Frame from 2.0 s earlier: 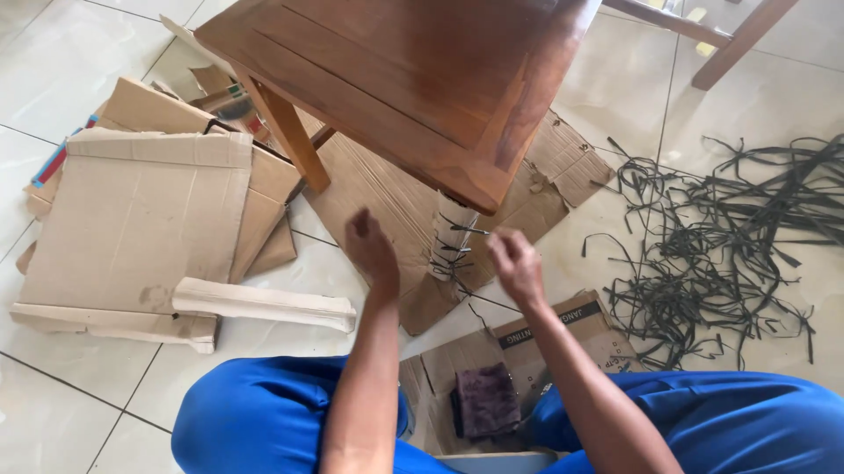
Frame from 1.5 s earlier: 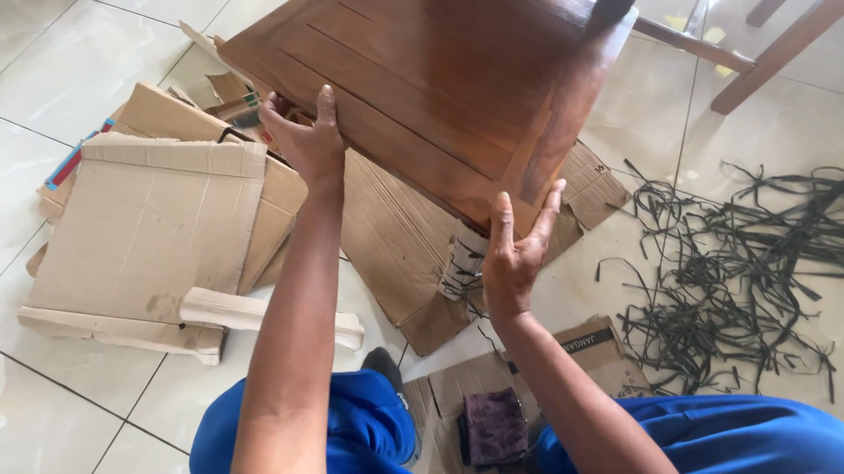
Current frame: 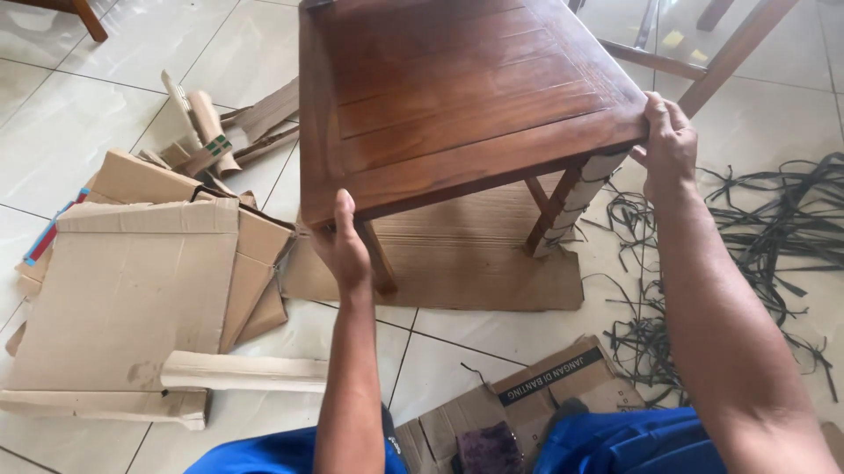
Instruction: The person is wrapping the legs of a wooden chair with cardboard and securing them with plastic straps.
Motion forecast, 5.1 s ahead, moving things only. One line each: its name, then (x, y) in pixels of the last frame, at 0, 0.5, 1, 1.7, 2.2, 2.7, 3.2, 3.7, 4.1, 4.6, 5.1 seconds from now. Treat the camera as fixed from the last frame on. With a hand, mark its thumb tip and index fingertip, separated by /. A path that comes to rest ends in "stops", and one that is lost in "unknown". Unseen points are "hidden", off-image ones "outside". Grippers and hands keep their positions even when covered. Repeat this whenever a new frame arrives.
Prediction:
wooden chair: (462, 92) (461, 111) (488, 123) (488, 132) stops
flat brown cardboard mat: (442, 244) (448, 261) (457, 269) (437, 267) stops
long folded cardboard strip: (251, 373) (251, 373) (251, 373) (251, 373) (258, 369) (368, 291) (465, 309) (473, 293) (473, 290) (468, 304) (458, 309)
left hand: (347, 190)/(329, 192) (370, 236)/(352, 241) (418, 278)/(433, 251) (383, 321)/(371, 309) (339, 372)/(314, 390) (411, 354)/(404, 338) (454, 354)/(447, 321) (472, 299)/(449, 270) (471, 302)/(446, 273) (471, 325)/(461, 303) (442, 327)/(440, 324)
right hand: (654, 96)/(647, 90) (533, 181)/(600, 150) (613, 129)/(661, 99) (514, 311)/(511, 317) (483, 366)/(485, 360) (465, 355)/(468, 335) (477, 332)/(472, 317) (479, 304)/(487, 287) (475, 311)/(487, 290) (487, 309)/(495, 295) (524, 301)/(529, 298)

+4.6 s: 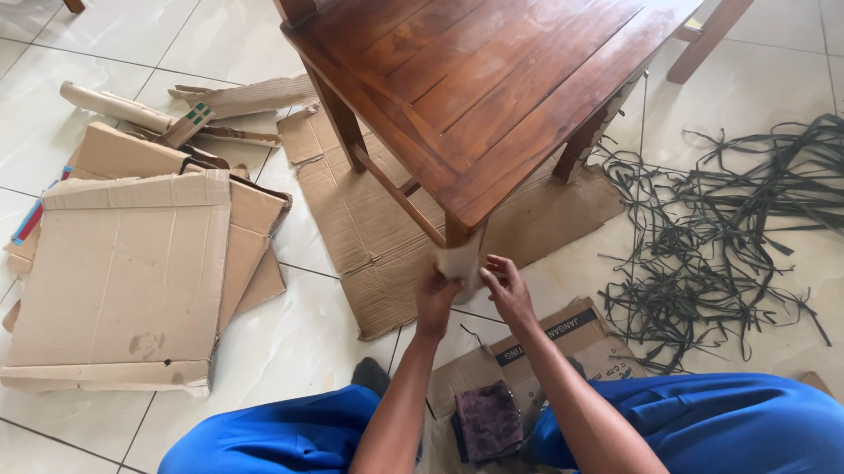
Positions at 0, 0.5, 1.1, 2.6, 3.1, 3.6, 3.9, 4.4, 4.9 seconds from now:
black plastic strap: hidden hidden hidden hidden hidden hidden (607, 314) (541, 285) (510, 313)
left hand: (465, 286)/(454, 265) (436, 292)/(434, 289) (480, 276)/(448, 260) (468, 277)/(448, 254) (453, 301)/(437, 275) (501, 335)/(497, 336) (508, 343)/(505, 344) (504, 318)/(505, 315) (495, 308)/(489, 302)
right hand: (480, 270)/(488, 258) (516, 261)/(520, 258) (461, 275)/(468, 254) (465, 265)/(485, 243) (467, 278)/(492, 241) (552, 300)/(566, 298) (589, 326)/(593, 324) (533, 319)/(527, 307) (509, 318)/(508, 320)

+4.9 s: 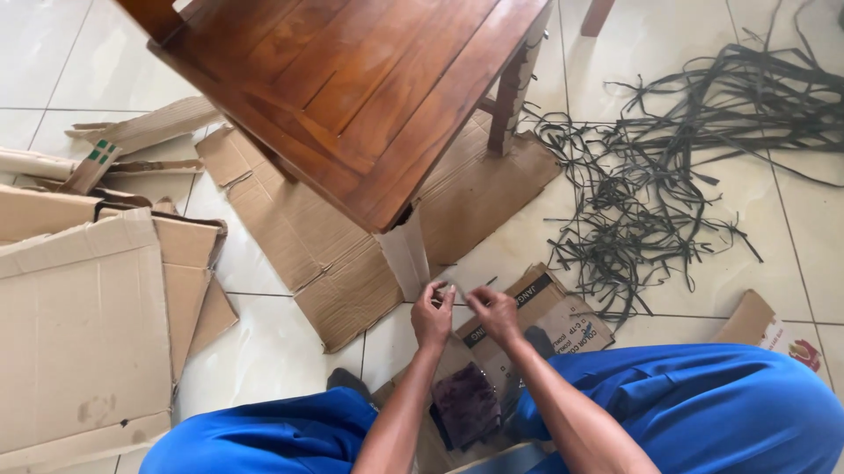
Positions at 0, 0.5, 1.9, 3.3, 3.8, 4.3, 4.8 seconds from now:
black plastic strap: (468, 292) (426, 250) hidden hidden hidden (329, 244) (351, 248)
left hand: (452, 290)/(446, 285) (413, 258)/(378, 244) (405, 254)/(378, 218) (361, 193)/(368, 185) (359, 197)/(364, 200) (369, 223)/(370, 227) (380, 224)/(376, 229)
right hand: (468, 297)/(468, 299) (414, 262)/(426, 223) (382, 249)/(398, 224) (385, 243)/(402, 225) (384, 244)/(403, 225) (380, 232)/(408, 214) (403, 228)/(427, 216)

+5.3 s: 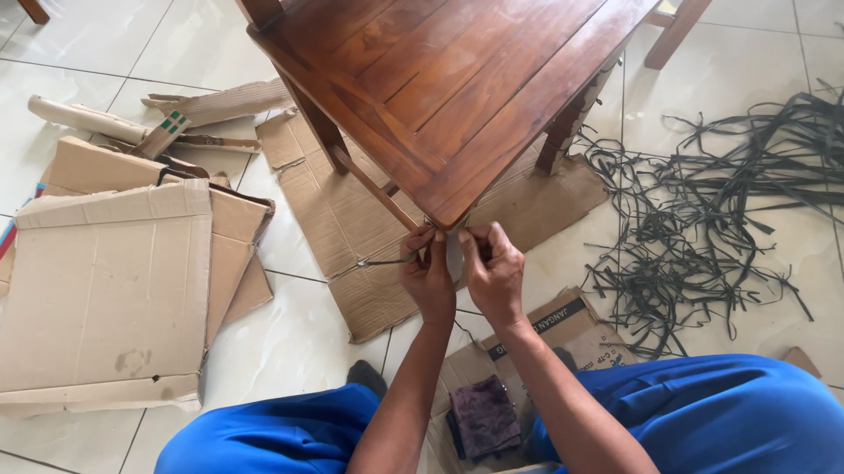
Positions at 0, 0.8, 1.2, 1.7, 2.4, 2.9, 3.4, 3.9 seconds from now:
black plastic strap: (411, 257) (431, 247) (437, 242) (440, 245) (437, 253) (441, 237) (440, 238) (439, 244)
left hand: (443, 232)/(437, 239) (449, 256)/(447, 263) (433, 268)/(441, 255) (450, 255)/(452, 256) (440, 254)/(444, 265) (408, 231)/(440, 241) (442, 248)/(441, 245) (442, 255)/(440, 256)
right hand: (463, 235)/(462, 243) (444, 246)/(444, 247) (441, 247)/(444, 248) (447, 247)/(449, 249) (457, 257)/(452, 253) (452, 252)/(453, 255) (456, 249)/(452, 247) (449, 257)/(450, 250)

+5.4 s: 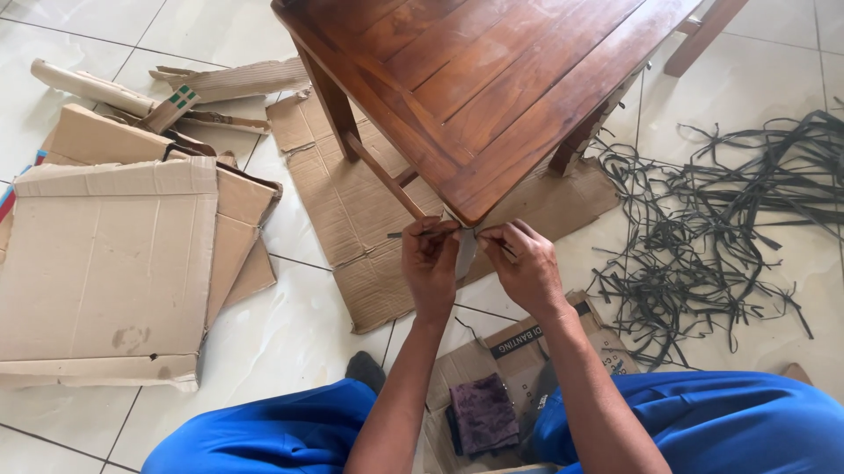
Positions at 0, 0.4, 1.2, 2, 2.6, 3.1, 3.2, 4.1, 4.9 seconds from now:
left hand: (460, 230)/(439, 219) (456, 229)/(387, 211) (457, 222)/(443, 217) (454, 230)/(453, 228) (458, 231)/(465, 230) (456, 231)/(462, 229) (455, 231)/(461, 229) (452, 237)/(452, 231) (452, 236)/(451, 233)
right hand: (480, 238)/(482, 237) (472, 247)/(466, 240) (472, 241)/(471, 238) (470, 249)/(466, 249) (471, 244)/(466, 247) (474, 233)/(477, 231) (473, 231)/(474, 232) (462, 238)/(460, 234) (472, 233)/(479, 236)

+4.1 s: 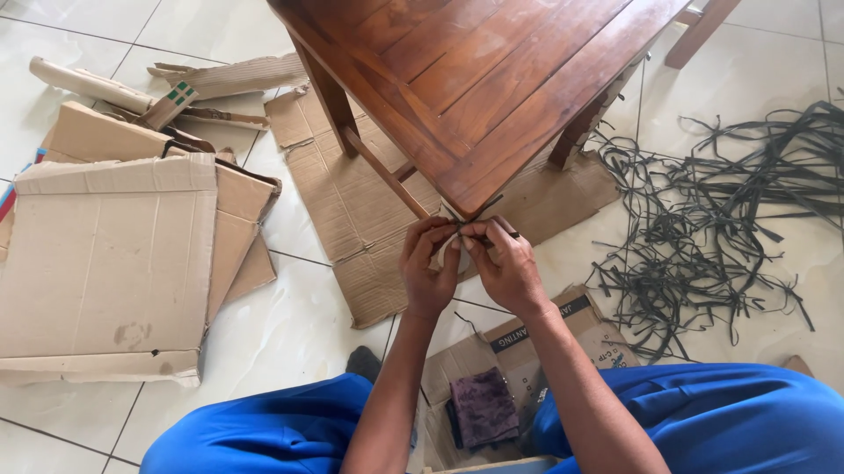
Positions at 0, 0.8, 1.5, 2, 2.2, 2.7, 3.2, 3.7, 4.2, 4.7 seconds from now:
black plastic strap: hidden hidden hidden hidden hidden hidden hidden (608, 289) (601, 289) (513, 295)
left hand: (456, 236)/(455, 230) (455, 235)/(454, 231) (442, 230)/(446, 226) (458, 240)/(458, 238) (467, 241)/(457, 234) (468, 221)/(458, 228) (472, 300)/(470, 309) (510, 339)/(506, 336) (503, 334)/(499, 332) (490, 307)/(491, 304)
right hand: (465, 237)/(463, 233) (475, 232)/(483, 235) (504, 216)/(504, 224) (524, 212)/(519, 199) (533, 213)/(529, 191) (541, 231)/(536, 223) (566, 309)/(573, 305) (594, 299)/(608, 283) (590, 304)/(599, 289) (508, 309)/(506, 304)

